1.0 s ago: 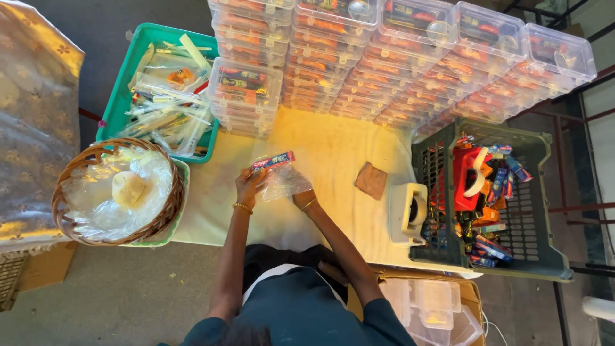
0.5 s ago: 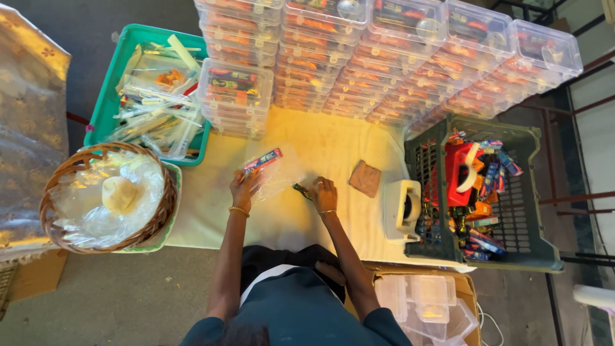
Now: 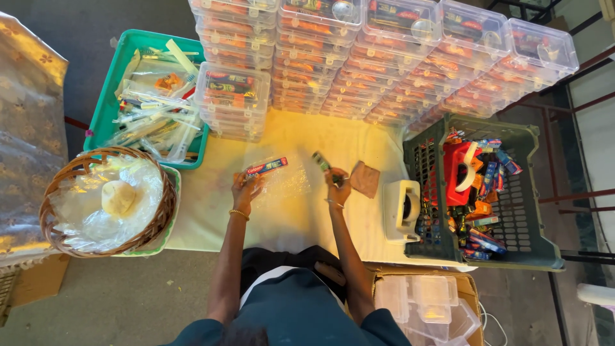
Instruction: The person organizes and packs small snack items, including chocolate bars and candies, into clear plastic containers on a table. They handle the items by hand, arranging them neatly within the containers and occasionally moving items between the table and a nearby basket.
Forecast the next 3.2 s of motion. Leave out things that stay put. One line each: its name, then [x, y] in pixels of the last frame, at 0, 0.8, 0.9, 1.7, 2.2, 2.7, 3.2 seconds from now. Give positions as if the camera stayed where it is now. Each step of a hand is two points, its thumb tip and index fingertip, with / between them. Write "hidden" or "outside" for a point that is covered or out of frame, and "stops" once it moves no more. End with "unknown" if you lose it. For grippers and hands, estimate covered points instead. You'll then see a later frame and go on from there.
clear plastic pouch with red toothpaste box: [270, 174] [276, 176] [280, 178] [284, 181] stops
small dark bottle with green label: [323, 164] [309, 176] [303, 179] [298, 184] [293, 187] [286, 185] [282, 186]
left hand: [256, 175]/[250, 170] [263, 176]/[259, 170] [265, 177]/[263, 173] [270, 182]/[268, 177] [275, 182]/[273, 176] [280, 188]/[275, 177] [281, 189]/[273, 175]
right hand: [321, 173]/[326, 169] [326, 171]/[328, 169] [319, 173]/[323, 171] [321, 178]/[317, 174] [315, 182]/[316, 179] [327, 175]/[320, 178] [309, 185]/[312, 182]

